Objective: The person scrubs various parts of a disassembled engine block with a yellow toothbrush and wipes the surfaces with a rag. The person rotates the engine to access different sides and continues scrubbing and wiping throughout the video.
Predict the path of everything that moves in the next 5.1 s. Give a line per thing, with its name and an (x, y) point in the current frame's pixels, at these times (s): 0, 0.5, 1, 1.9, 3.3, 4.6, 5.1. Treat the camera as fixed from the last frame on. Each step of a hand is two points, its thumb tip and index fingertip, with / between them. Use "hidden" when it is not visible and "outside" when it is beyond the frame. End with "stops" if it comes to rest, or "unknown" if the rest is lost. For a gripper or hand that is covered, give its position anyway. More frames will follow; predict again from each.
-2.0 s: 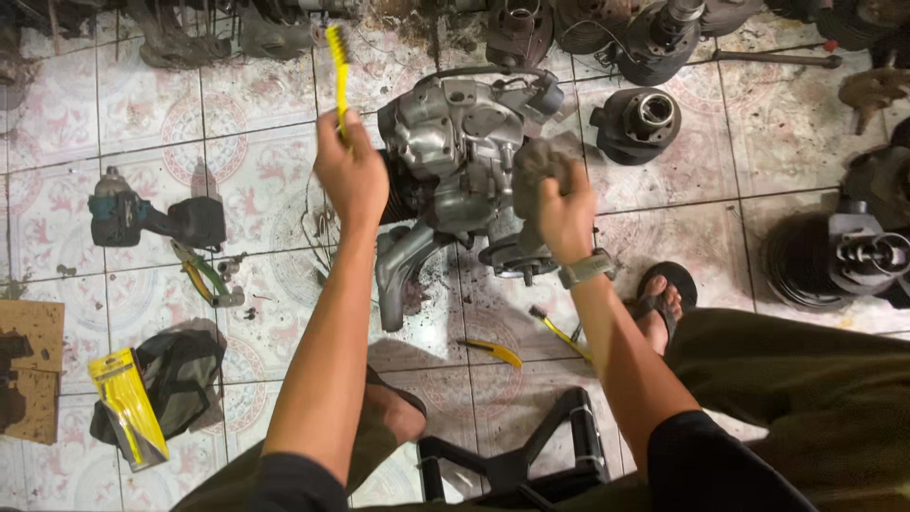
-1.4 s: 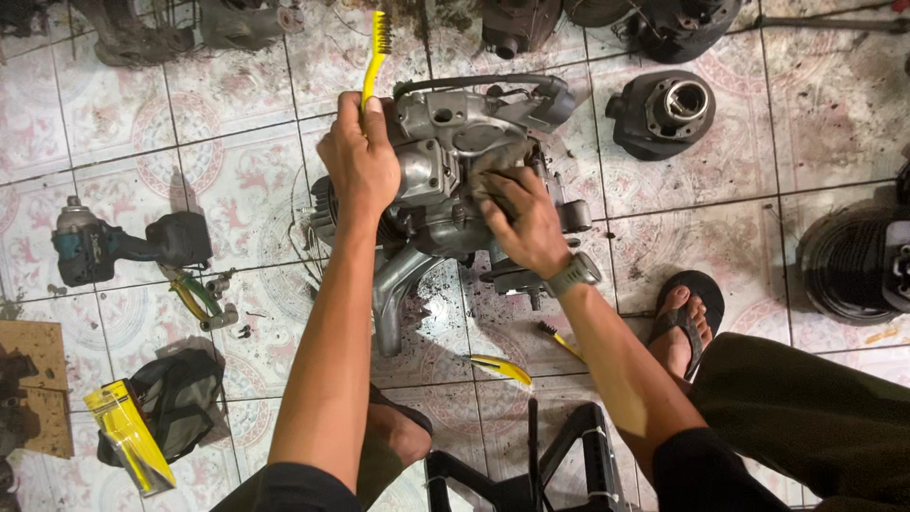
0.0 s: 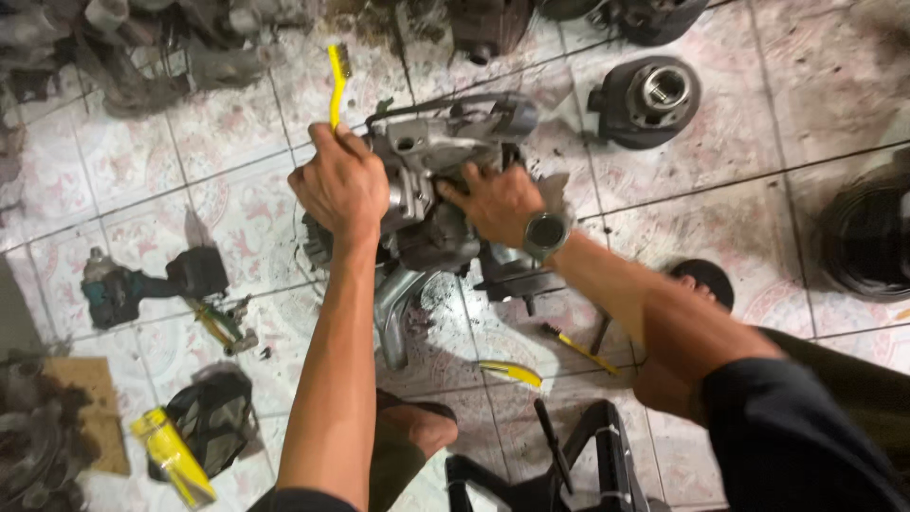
dirty grey-brown rag: (466, 176) (470, 165) (465, 166) (470, 165) (500, 152) (473, 119) (523, 194)
silver engine block: (438, 206) (433, 209) (427, 205) (433, 208) (427, 203) (420, 215) (436, 219)
right hand: (480, 206)/(440, 187) (467, 204)/(449, 185) (460, 199)/(437, 171) (454, 201)/(447, 183) (493, 149)/(500, 152) (448, 178)/(438, 134) (525, 193)/(537, 188)

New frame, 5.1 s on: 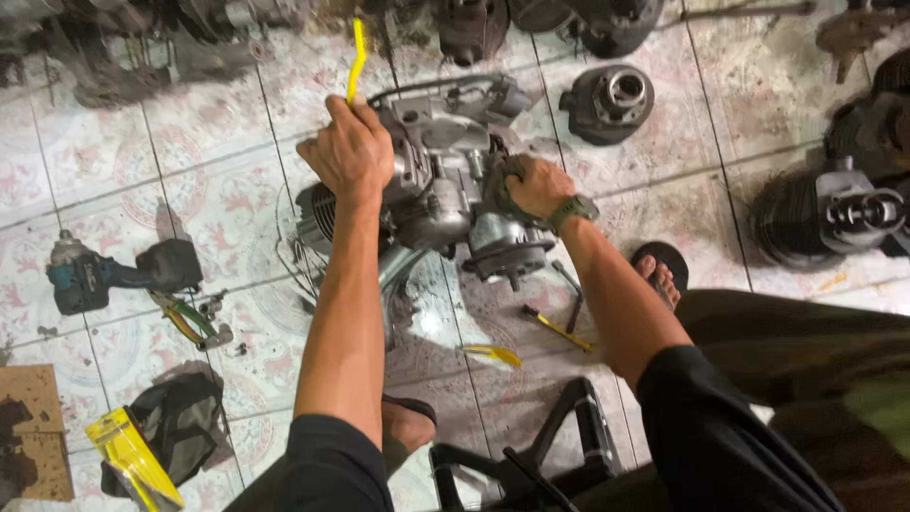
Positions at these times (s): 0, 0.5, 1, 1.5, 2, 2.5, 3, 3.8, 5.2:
yellow scrubbing brush: (353, 88) (357, 130) (371, 186) (365, 209) (467, 255) (381, 294) (507, 262) (509, 245) (477, 233)
dirty grey-brown rag: (505, 185) (513, 212) (519, 247) (609, 226) (562, 230) (526, 264) hidden hidden hidden
silver engine block: (434, 192) (440, 226) (453, 274) (458, 283) (455, 314) (455, 314) (455, 314) (447, 280) (443, 276)
left hand: (357, 102)/(354, 116) (367, 142)/(359, 152) (380, 200)/(378, 210) (371, 221)/(375, 226) (472, 268)/(477, 268) (402, 321)/(417, 311) (502, 319)/(498, 307) (420, 183)/(417, 187) (422, 167)/(404, 172)
right hand: (507, 183)/(517, 180) (519, 212)/(529, 203) (526, 257)/(534, 242) (610, 205)/(618, 205) (558, 234)/(572, 192) (534, 292)/(541, 267) (497, 284)/(496, 286) (515, 264)/(513, 242) (480, 255)/(479, 250)

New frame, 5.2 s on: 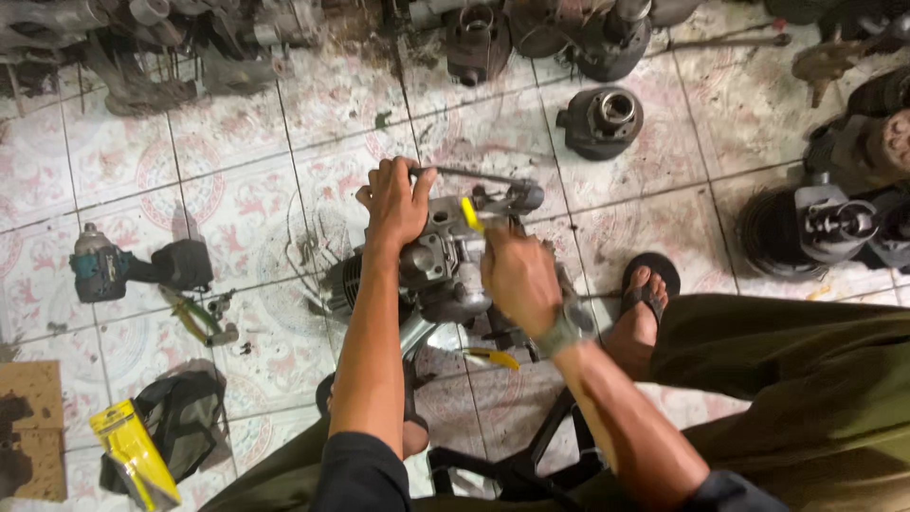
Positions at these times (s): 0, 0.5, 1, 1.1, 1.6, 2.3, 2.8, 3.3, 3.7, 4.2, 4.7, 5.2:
yellow scrubbing brush: (481, 229) (481, 224) (475, 208) (479, 227) (476, 209) (496, 230) (473, 253) (482, 252) (469, 251) (468, 243) (497, 257) (506, 251)
right hand: (484, 249)/(482, 245) (485, 249)/(481, 234) (481, 237)/(481, 233) (483, 242)/(482, 241) (481, 231)/(478, 230) (497, 250)/(493, 245) (486, 263)/(484, 258) (487, 254)/(488, 251) (478, 248)/(484, 254) (475, 244)/(485, 250) (496, 258)/(509, 260) (511, 273)/(510, 255)

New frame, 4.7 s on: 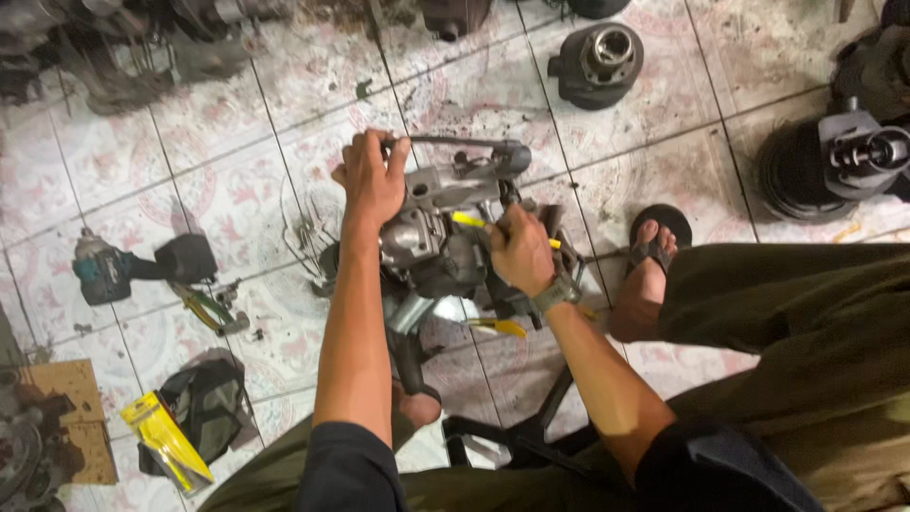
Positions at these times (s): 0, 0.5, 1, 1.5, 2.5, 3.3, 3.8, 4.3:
yellow scrubbing brush: (489, 226) (495, 219) (479, 197) (476, 187) (430, 193) (427, 198) (425, 217) (424, 188)
silver engine block: (435, 245) (439, 243) (431, 244) (431, 241) (412, 256) (412, 252) (408, 258) (409, 249)
left hand: (408, 142)/(390, 144) (407, 140)/(388, 137) (361, 169)/(350, 165) (325, 201)/(315, 193) (310, 194)/(317, 183) (345, 201)/(351, 197) (349, 200)/(350, 190) (345, 197)/(348, 190)
right hand: (488, 228)/(502, 228) (501, 242)/(499, 223) (481, 212)/(475, 206) (482, 208)/(480, 204) (437, 209)/(442, 204) (430, 213)/(436, 216) (429, 230)/(434, 231) (426, 200)/(430, 204)

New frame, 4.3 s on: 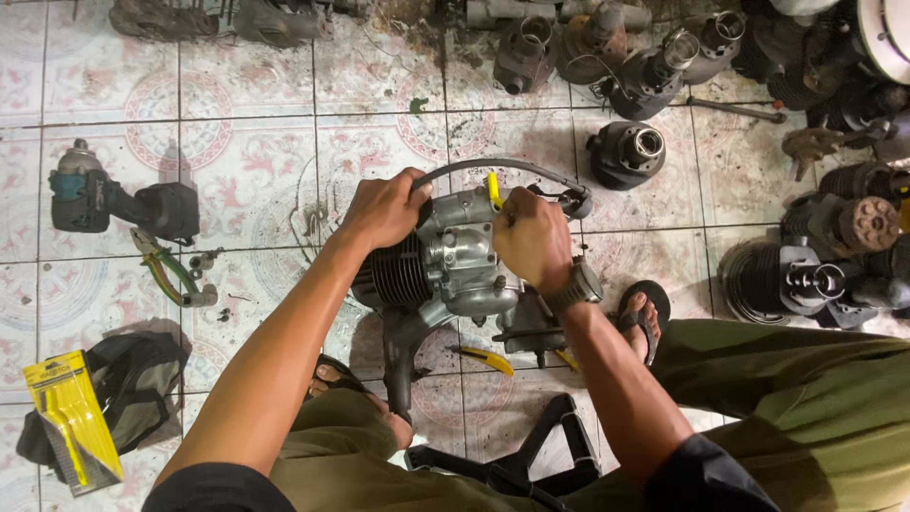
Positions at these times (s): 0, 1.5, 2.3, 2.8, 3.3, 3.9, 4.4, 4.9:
yellow scrubbing brush: (500, 209) (486, 230) (490, 237) (488, 221) (485, 220) (486, 221) (490, 229) (492, 238)
right hand: (500, 220)/(500, 225) (484, 237)/(486, 239) (487, 248)/(488, 248) (489, 247)/(488, 244) (484, 241)/(484, 239) (488, 242)/(487, 243) (494, 248)/(492, 245) (495, 251)/(494, 252)

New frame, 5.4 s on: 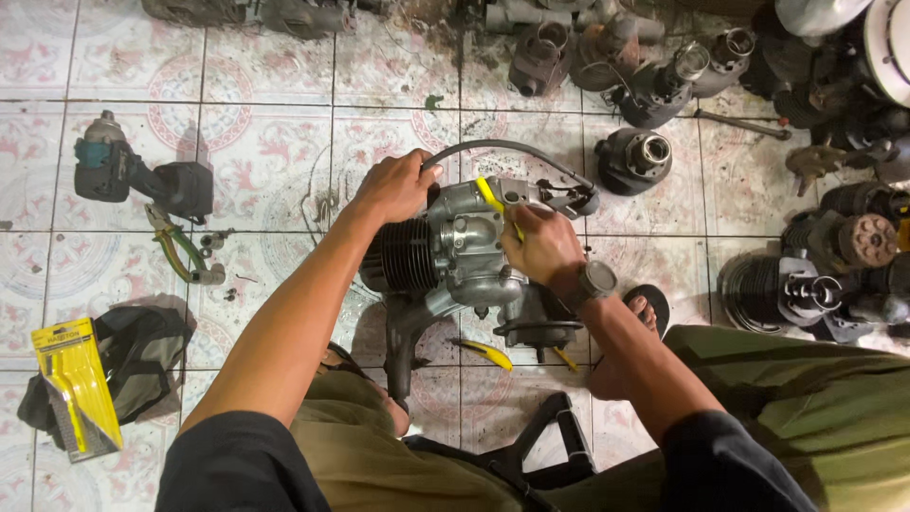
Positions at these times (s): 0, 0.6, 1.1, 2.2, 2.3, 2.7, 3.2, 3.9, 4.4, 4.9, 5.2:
yellow scrubbing brush: (502, 209) (505, 201) (491, 208) (506, 175) (502, 179) (497, 179) (485, 183) (476, 192) (473, 206) (462, 191) (456, 204)
left hand: (433, 182)/(432, 180) (429, 178)/(428, 177) (423, 178)/(419, 167) (412, 181)/(413, 166) (404, 175)/(408, 160) (394, 161)/(394, 164) (387, 166)/(387, 160) (380, 169)/(384, 164) stops
right hand: (504, 235)/(507, 234) (509, 221)/(516, 223) (497, 223)/(502, 223) (517, 189)/(516, 185) (520, 186)/(520, 186) (507, 183)/(519, 190) (501, 190)/(508, 198) (492, 195)/(504, 197) (495, 200)/(503, 206) (485, 190)/(494, 195) (480, 197)/(488, 195)

